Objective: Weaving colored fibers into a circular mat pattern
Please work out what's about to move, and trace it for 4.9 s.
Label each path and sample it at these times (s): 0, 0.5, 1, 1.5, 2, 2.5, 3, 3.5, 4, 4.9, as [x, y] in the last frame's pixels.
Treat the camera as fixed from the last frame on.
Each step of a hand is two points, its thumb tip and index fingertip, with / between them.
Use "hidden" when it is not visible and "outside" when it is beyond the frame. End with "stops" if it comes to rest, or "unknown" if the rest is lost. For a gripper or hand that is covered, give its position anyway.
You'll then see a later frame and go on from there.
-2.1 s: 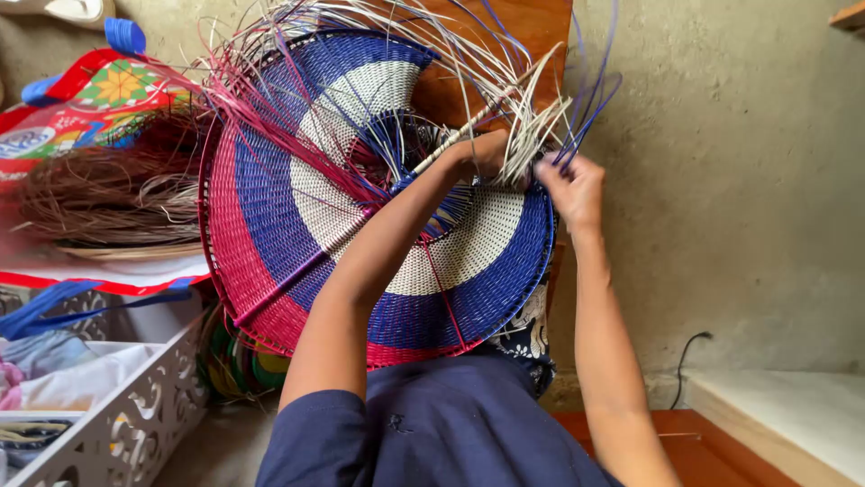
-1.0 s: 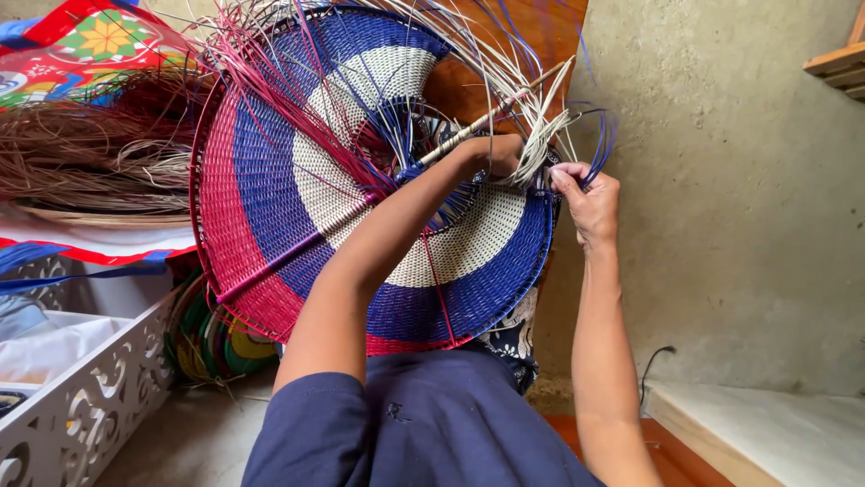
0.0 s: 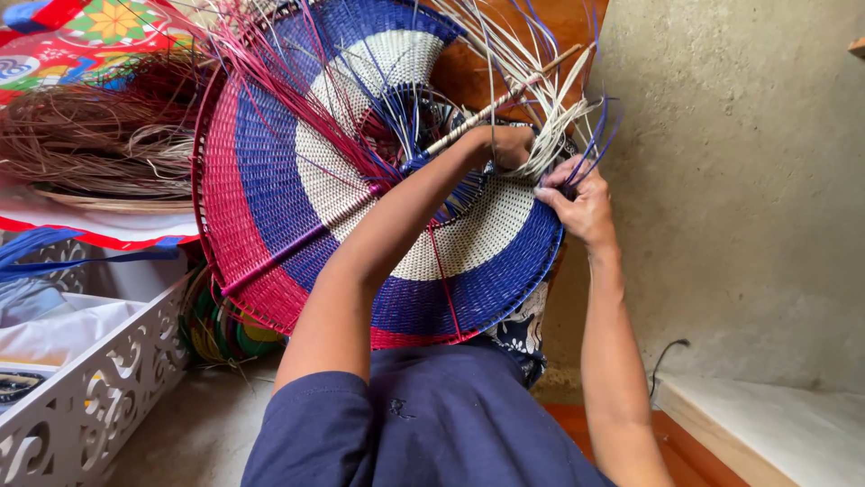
round woven mat with pink, blue and cream bands: [378, 176] [379, 171] [379, 169] [380, 164] [380, 159] [370, 162] [370, 160] [373, 158] [375, 159] [379, 152]
bunch of long cream fibers: [556, 129] [553, 130] [550, 126] [550, 124] [549, 124] [534, 134] [535, 137] [537, 135] [539, 139] [546, 132]
left hand: [535, 165]/[522, 162] [543, 164]/[528, 162] [549, 169]/[531, 167] [539, 173]/[531, 162] [564, 171]/[546, 155] [546, 176]/[530, 167] [518, 176]/[503, 164] [540, 177]/[529, 174] [535, 181]/[526, 176] [554, 176]/[549, 170]
right hand: [535, 188]/[544, 184] [544, 180]/[553, 175] [550, 171]/[558, 173] [553, 150]/[562, 149] [554, 176]/[560, 173] [531, 192]/[535, 189] [534, 196]/[538, 193] [556, 159]/[561, 156] [547, 184]/[554, 193] [552, 151]/[552, 153]

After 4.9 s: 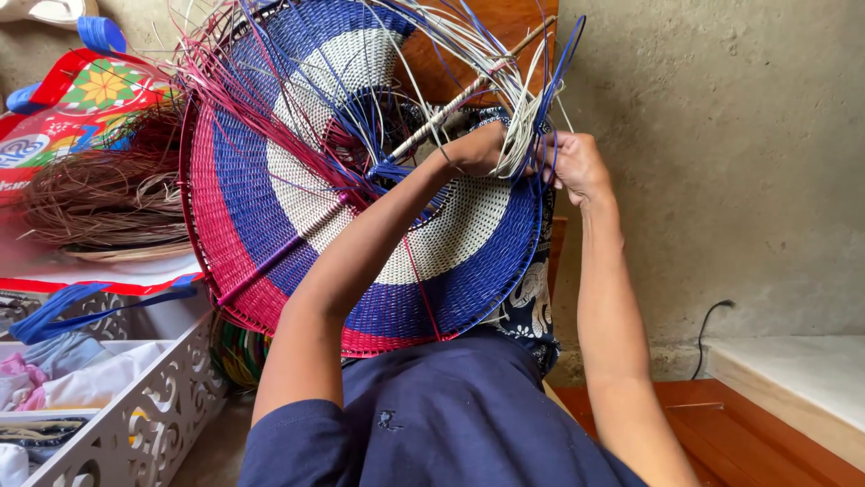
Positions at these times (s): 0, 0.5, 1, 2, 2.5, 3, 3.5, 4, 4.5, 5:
round woven mat with pink, blue and cream bands: [361, 177] [359, 173] [358, 175] [359, 178] [363, 181] [368, 185] [366, 184] [372, 176] [375, 177] [378, 174]
bunch of long cream fibers: [520, 127] [522, 127] [524, 129] [516, 119] [540, 111] [553, 99] [557, 71] [616, 81] [643, 54] [677, 107]
left hand: [536, 170]/[531, 164] [526, 168]/[512, 157] [521, 165]/[506, 159] [512, 143]/[500, 143] [531, 141]/[508, 141] [553, 127]/[553, 107] [573, 91]/[569, 88] [633, 121]/[624, 88] [645, 74]/[655, 8] [624, 96]/[660, 45]
right hand: [531, 144]/[533, 146] [534, 127]/[529, 126] [535, 138]/[532, 133] [488, 177]/[545, 115] [543, 181]/[592, 89] [480, 177]/[573, 141] [501, 190]/[508, 176] [495, 178]/[498, 199] [517, 202]/[518, 218] [666, 192]/[667, 161]

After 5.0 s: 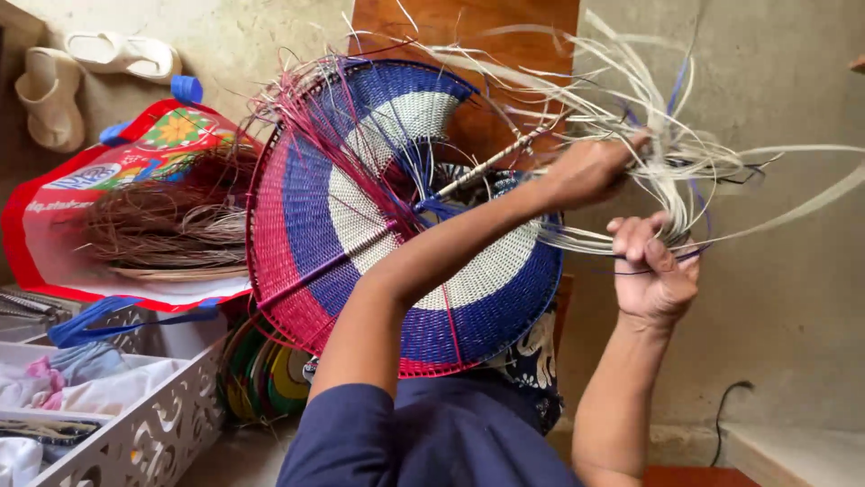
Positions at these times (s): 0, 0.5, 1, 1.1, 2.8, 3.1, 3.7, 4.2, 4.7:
round woven mat with pink, blue and cream bands: [403, 216] [406, 214] [401, 225] [401, 216] [412, 211] [415, 224] [405, 224] [413, 211] [424, 201]
bunch of long cream fibers: [665, 179] [743, 195] [750, 213] [730, 210] [550, 271] [568, 290] [546, 247] stops
left hand: [622, 168]/[651, 129] [643, 166]/[696, 120] [553, 109]/[561, 59] [625, 98]/[620, 45] [556, 268]/[571, 209] [552, 284]/[570, 224] [497, 202]/[486, 190] [506, 205]/[487, 200] [529, 175]/[527, 181]
right hand: [653, 247]/[653, 221] [721, 296]/[730, 234] [708, 362]/[691, 358] [635, 317]/[634, 327] [644, 313]/[637, 297] unknown

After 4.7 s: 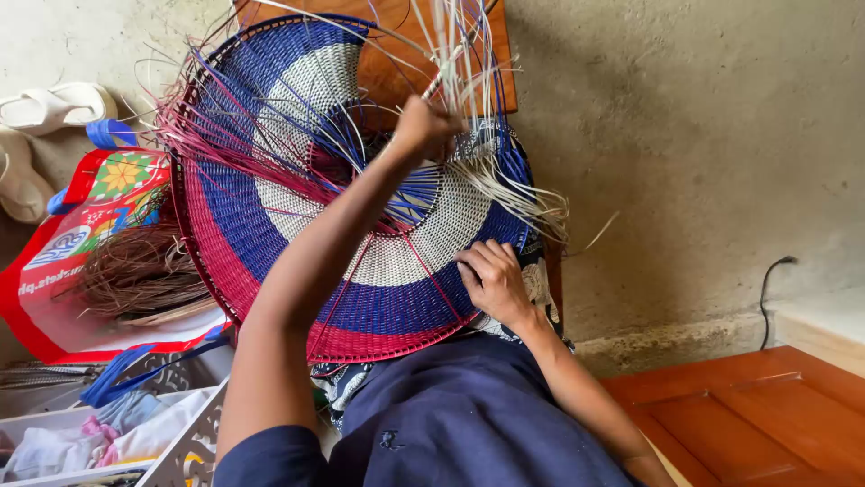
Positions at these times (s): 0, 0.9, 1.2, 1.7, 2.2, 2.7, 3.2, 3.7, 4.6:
round woven mat with pink, blue and cream bands: [349, 189] [346, 202] [342, 210] [356, 214] [355, 204] [353, 201] [350, 201] [354, 201] [370, 197]
bunch of long cream fibers: [507, 192] [507, 192] [507, 192] [507, 192] [496, 258] [501, 236] stops
long blue fiber strand: hidden hidden hidden hidden hidden [533, 218] [542, 184] [549, 182] [533, 178]
left hand: [462, 122]/[463, 130] [371, 56]/[367, 30] [375, 143]/[368, 129] [414, 177]/[405, 165] [493, 179]/[514, 179] [501, 182]/[515, 169] [495, 179]/[515, 174] [497, 180]/[516, 170] [507, 156]/[512, 158]
right hand: [455, 265]/[455, 262] [452, 270]/[454, 262] [446, 282]/[447, 278] [493, 244]/[535, 204] [516, 313]/[520, 289] [567, 174]/[548, 158] [512, 168]/[513, 165] [529, 162]/[536, 163] [520, 149]/[520, 147]

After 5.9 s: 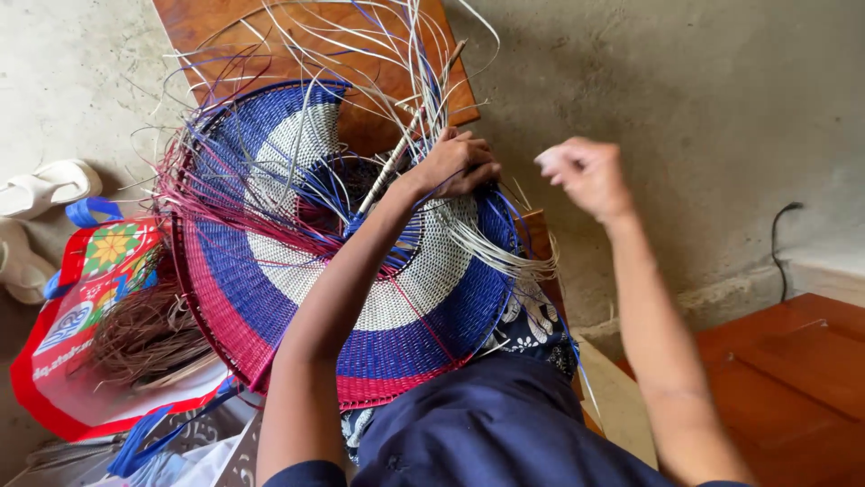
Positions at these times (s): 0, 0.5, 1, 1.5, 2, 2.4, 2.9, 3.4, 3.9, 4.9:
long blue fiber strand: [520, 189] [494, 188] [569, 121] [510, 173] [615, 137] [522, 147] [494, 175] [498, 166] [618, 102] [488, 174]
left hand: [501, 168]/[491, 177] [501, 161]/[492, 175] [500, 175]/[495, 172] [500, 180]/[495, 175] [501, 178]/[497, 173] [504, 162]/[496, 157] [494, 177]/[480, 175] [495, 172]/[491, 173] [503, 169]/[502, 164] [491, 176]/[477, 171]
right hand: [565, 150]/[554, 147] [506, 202]/[495, 196] [648, 98]/[606, 113] [511, 168]/[510, 167] [835, 64]/[839, 56] [502, 188]/[493, 179] [502, 188]/[494, 170] [496, 178]/[495, 170] [747, 26]/[724, 28] [492, 189]/[488, 165]

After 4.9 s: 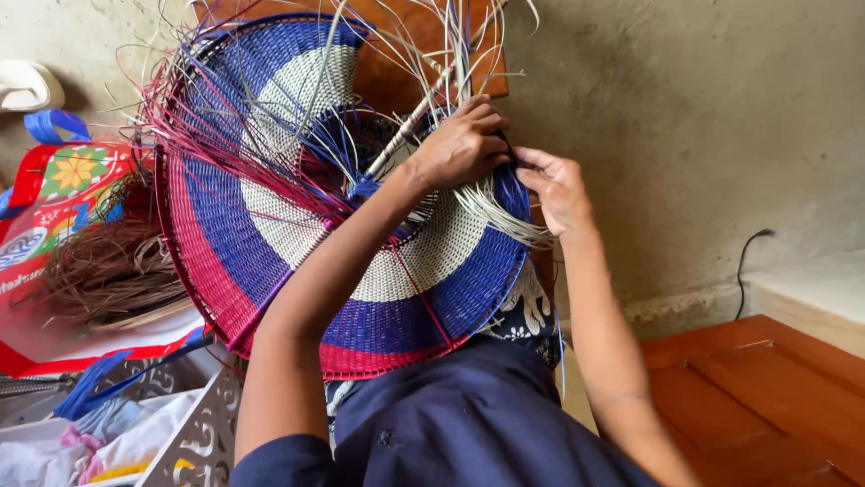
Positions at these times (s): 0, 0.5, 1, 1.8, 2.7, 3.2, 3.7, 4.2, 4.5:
round woven mat with pink, blue and cream bands: [342, 198] [341, 200] [344, 197] [343, 197] [342, 202] [344, 200] [356, 193] [364, 191] [353, 203]
long blue fiber strand: [514, 160] [524, 147] [644, 105] [517, 162] [597, 124] [512, 155] [525, 165] [435, 188] [420, 196]
left hand: [516, 163]/[502, 154] [524, 153]/[517, 154] [531, 153]/[527, 151] [516, 165]/[508, 160] [531, 145]/[523, 141] [514, 158]/[500, 154] [510, 184]/[507, 178] [376, 204]/[370, 203] [323, 217]/[318, 214]
right hand: [512, 176]/[511, 150] [513, 165]/[517, 156] [747, 102]/[728, 81] [516, 171]/[511, 159] [540, 164]/[534, 167] [512, 173]/[509, 151] [518, 180]/[523, 165] [524, 196]/[531, 162] [517, 200]/[517, 176]

